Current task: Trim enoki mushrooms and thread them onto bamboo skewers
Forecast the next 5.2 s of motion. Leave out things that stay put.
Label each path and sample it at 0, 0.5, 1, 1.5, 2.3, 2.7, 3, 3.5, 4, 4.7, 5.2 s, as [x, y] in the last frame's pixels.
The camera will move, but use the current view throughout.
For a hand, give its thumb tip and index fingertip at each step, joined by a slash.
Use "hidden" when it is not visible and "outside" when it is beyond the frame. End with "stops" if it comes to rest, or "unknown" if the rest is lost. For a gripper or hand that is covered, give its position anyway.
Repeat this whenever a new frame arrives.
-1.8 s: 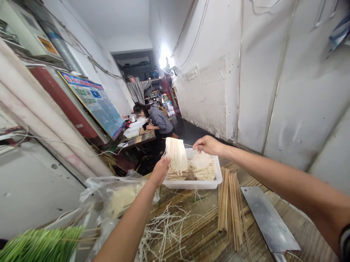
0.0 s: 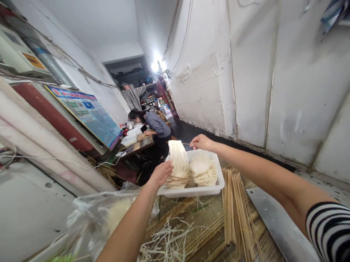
enoki mushrooms on a bamboo skewer: [177, 154] [179, 136] [190, 138] [190, 136] [180, 158] [197, 164] [197, 164] [185, 160] [174, 158] [168, 136] [171, 137]
right hand: [189, 145]/[190, 146] [194, 137]/[194, 139] [175, 155]/[179, 154] [174, 152]/[176, 157] [175, 147]/[177, 151] [193, 153]/[194, 155] [197, 153]/[199, 154] [184, 150]/[185, 152] [174, 149]/[177, 148] [159, 152]/[161, 160] [173, 156]/[170, 159]

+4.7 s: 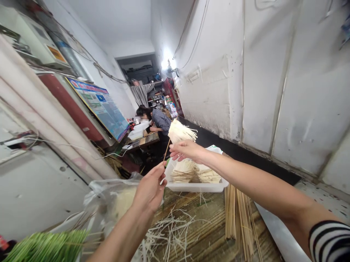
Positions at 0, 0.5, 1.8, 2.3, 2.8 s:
enoki mushrooms on a bamboo skewer: [179, 132] [183, 133] [182, 163] stops
left hand: [165, 166]/[167, 162] [185, 176]/[186, 168] [182, 177]/[184, 174] [181, 178]/[184, 174] [176, 174]/[178, 170]
right hand: [170, 146]/[171, 154] [183, 150]/[181, 153] [191, 169]/[191, 166] [190, 170]/[190, 167] [188, 175]/[189, 176]

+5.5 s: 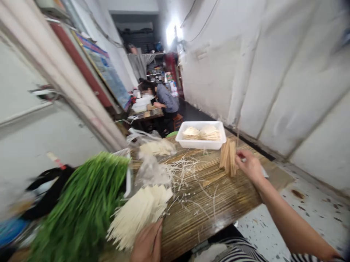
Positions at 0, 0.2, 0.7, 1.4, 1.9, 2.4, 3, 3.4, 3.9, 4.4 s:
flat bunch of enoki mushrooms: [133, 215] [133, 215] [133, 215] [132, 214] [116, 210] [163, 198] [181, 204] [171, 206] [170, 212] [166, 212]
single bamboo skewer: [238, 144] [225, 164] [202, 184] [191, 194] [188, 193] [195, 181] [200, 187] [212, 174] [191, 195] [194, 197]
left hand: [161, 236]/[164, 223] [148, 224]/[150, 212] [135, 199]/[139, 186] [137, 205]/[137, 204] [103, 198]/[104, 198] [144, 186]/[156, 180] [171, 195]/[173, 190] [161, 194]/[162, 188] [164, 203]/[164, 198] [160, 208]/[159, 206]
right hand: [235, 157]/[234, 157] [222, 172]/[220, 170] [208, 191]/[202, 188] [201, 202]/[191, 197] [198, 191]/[192, 187] [205, 184]/[196, 183] [213, 189]/[202, 189] [222, 171]/[214, 169] [212, 196]/[196, 195] [216, 195]/[200, 194]

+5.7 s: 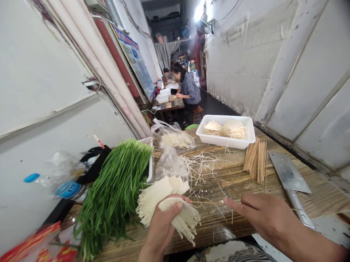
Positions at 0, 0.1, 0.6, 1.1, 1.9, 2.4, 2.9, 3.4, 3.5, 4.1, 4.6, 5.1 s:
flat bunch of enoki mushrooms: [184, 217] [184, 217] [185, 216] [184, 216] [185, 215] [190, 215] [190, 213] [193, 215] [194, 216] [196, 210] [201, 219] [202, 217]
single bamboo skewer: [218, 202] [218, 202] [219, 201] [219, 201] [218, 199] [217, 198] [217, 198] [218, 198] [219, 198] [217, 194] [223, 201] [221, 201]
left hand: [182, 202]/[183, 200] [182, 202]/[183, 200] [182, 200]/[182, 197] [183, 201]/[182, 198] [185, 201]/[186, 198] [194, 201]/[196, 199] [198, 200]/[200, 198] [202, 201]/[203, 197] [204, 203]/[204, 198] [202, 200]/[200, 185] [207, 206]/[209, 201] [208, 206]/[210, 201]
right hand: [244, 210]/[226, 201] [244, 209]/[226, 201] [248, 208]/[228, 201] [246, 210]/[227, 200] [245, 203]/[226, 197] [235, 203]/[220, 198] [241, 200]/[221, 194] [239, 202]/[223, 200] [238, 202]/[224, 203] [235, 198]/[219, 199] [240, 202]/[229, 210] [236, 202]/[220, 203]

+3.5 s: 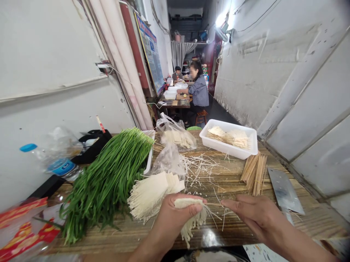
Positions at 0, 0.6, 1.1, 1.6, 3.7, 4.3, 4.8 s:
flat bunch of enoki mushrooms: [191, 216] [194, 210] [198, 220] [199, 218] [199, 220] [208, 248] [206, 247]
single bamboo skewer: [218, 203] [218, 198] [222, 206] [221, 206] [217, 213] [227, 242] [225, 238]
left hand: [204, 205]/[203, 200] [203, 201]/[201, 187] [207, 209]/[208, 204] [208, 209]/[208, 204] [198, 217]/[198, 205] [204, 248]/[211, 232] [200, 252]/[210, 233]
right hand: [238, 210]/[223, 209] [235, 205]/[219, 203] [240, 210]/[228, 216] [236, 210]/[220, 208] [230, 215]/[215, 216] [249, 257]/[223, 239] [245, 256]/[221, 242]

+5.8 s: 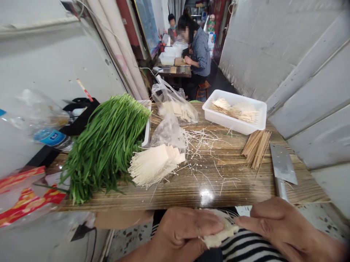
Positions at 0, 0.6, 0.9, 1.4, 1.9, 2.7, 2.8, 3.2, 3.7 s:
flat bunch of enoki mushrooms: [220, 231] [224, 237] [223, 233] [214, 215] [219, 168] [213, 167] stops
single bamboo skewer: [234, 222] [236, 226] [241, 228] [231, 211] [236, 162] [217, 183] stops
left hand: [219, 241]/[237, 228] [216, 249]/[239, 235] [211, 239]/[233, 229] [210, 220]/[220, 203] [223, 162]/[226, 159] [195, 193]/[204, 181] [202, 198]/[207, 182] [209, 203]/[211, 180] [209, 202]/[211, 180]
right hand: [260, 238]/[234, 225] [253, 234]/[228, 223] [275, 249]/[242, 228] [247, 220]/[230, 213] [243, 166]/[231, 165] [223, 189]/[218, 186] [224, 189]/[220, 186] [228, 196]/[223, 189] [227, 196]/[220, 189]

